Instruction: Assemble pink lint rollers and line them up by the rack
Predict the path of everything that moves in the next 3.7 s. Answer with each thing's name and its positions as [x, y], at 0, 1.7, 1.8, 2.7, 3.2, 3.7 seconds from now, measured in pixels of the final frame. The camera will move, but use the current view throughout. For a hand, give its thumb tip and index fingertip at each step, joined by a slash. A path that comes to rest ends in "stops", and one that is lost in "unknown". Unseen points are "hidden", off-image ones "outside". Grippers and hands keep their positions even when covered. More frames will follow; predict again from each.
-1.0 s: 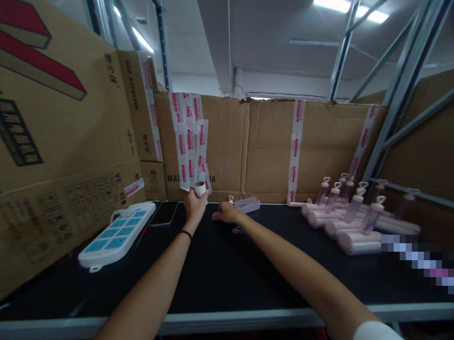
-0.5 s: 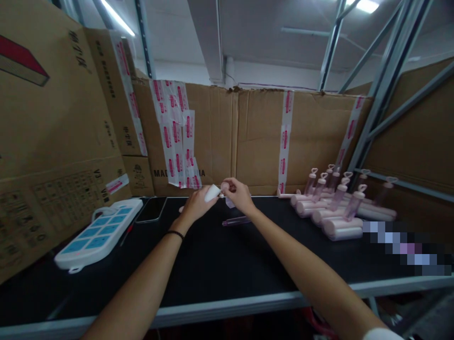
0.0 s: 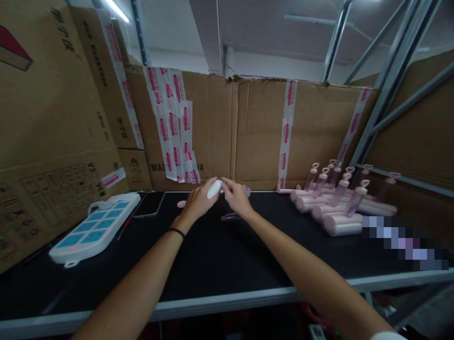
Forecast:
white lint roll: [214, 189] hidden [173, 178] [215, 184] [217, 182] [209, 182]
pink round end cap: [182, 203] [184, 215] [189, 220] [232, 188] [233, 188] [225, 186]
right hand: [224, 185]/[218, 179] [180, 220]/[181, 217] [187, 225]/[185, 220] [227, 191]/[230, 185] [229, 188]/[231, 180] [233, 185]/[230, 176]

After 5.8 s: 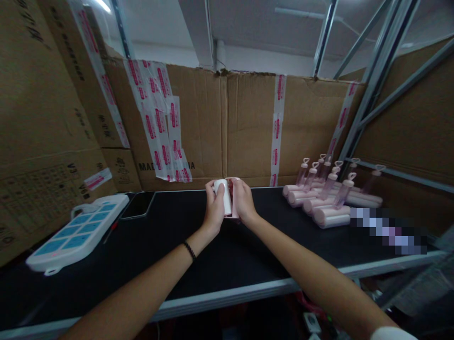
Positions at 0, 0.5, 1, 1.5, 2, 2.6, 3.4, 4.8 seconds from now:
white lint roll: [223, 196] [226, 195] [228, 197] [228, 198] [207, 188] [204, 180] [200, 178] [187, 187]
pink roller frame: [234, 197] [237, 199] [237, 200] [234, 200] [214, 184] [199, 171] [193, 172] [190, 182]
translucent roller handle: [226, 214] [226, 214] [226, 214] [226, 214] [226, 214] [226, 214] [226, 214] [225, 181]
left hand: [223, 185]/[219, 184] [233, 187]/[225, 181] [234, 190]/[231, 183] [235, 190]/[229, 175] [207, 179]/[199, 176] [198, 175]/[198, 177] [195, 176]/[194, 174] [185, 165]/[190, 171]
right hand: [234, 179]/[225, 181] [234, 176]/[230, 183] [234, 177]/[230, 185] [238, 177]/[233, 187] [214, 197]/[216, 187] [235, 181]/[236, 170] [225, 203]/[225, 187] [230, 182]/[231, 178]

